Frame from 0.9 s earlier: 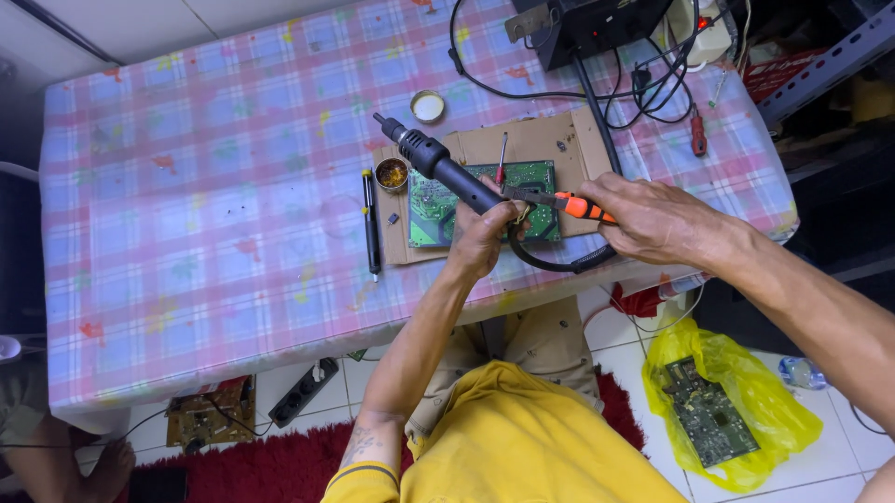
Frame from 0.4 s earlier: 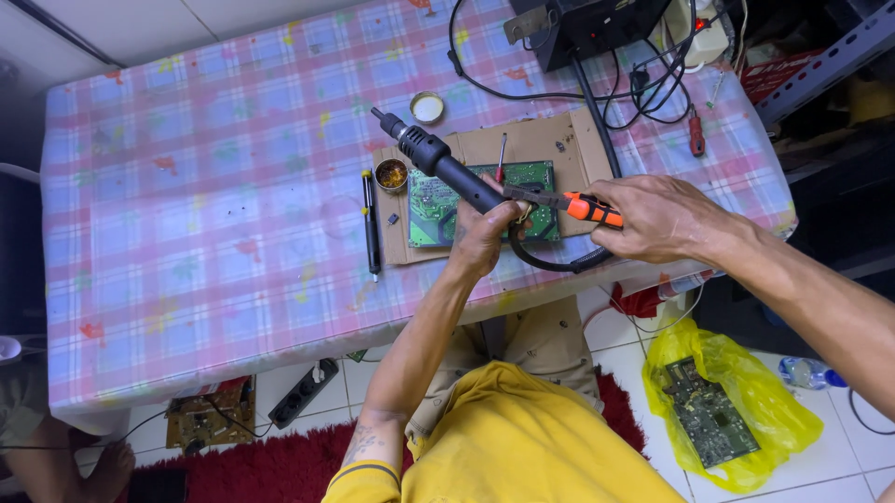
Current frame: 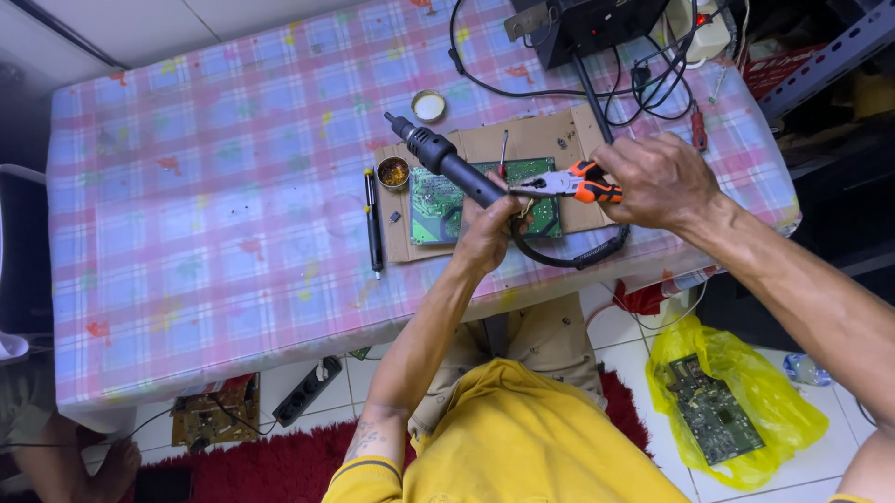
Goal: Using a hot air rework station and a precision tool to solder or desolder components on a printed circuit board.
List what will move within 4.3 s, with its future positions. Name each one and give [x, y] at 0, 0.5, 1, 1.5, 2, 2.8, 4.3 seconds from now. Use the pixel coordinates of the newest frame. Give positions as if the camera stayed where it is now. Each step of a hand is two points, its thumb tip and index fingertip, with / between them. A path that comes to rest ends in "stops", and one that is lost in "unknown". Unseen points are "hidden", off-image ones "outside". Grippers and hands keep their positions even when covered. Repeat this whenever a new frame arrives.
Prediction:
black hot air gun: [454, 168] [450, 168] [453, 165] [437, 170] [410, 156] [402, 123] [422, 124]
orange-handled pliers: [582, 183] [569, 201] [572, 197] [612, 135] [592, 156] [598, 167] [598, 167]
left hand: [525, 200]/[508, 190] [522, 199]/[504, 190] [528, 201]/[509, 191] [514, 199]/[493, 189] [482, 177]/[473, 176] [490, 140]/[476, 157] [498, 166]/[483, 166]
right hand: [607, 194]/[607, 171] [571, 223]/[542, 179] [573, 220]/[564, 200] [613, 168]/[630, 142] [590, 178]/[609, 145] [493, 215]/[480, 203] [477, 220]/[463, 209]

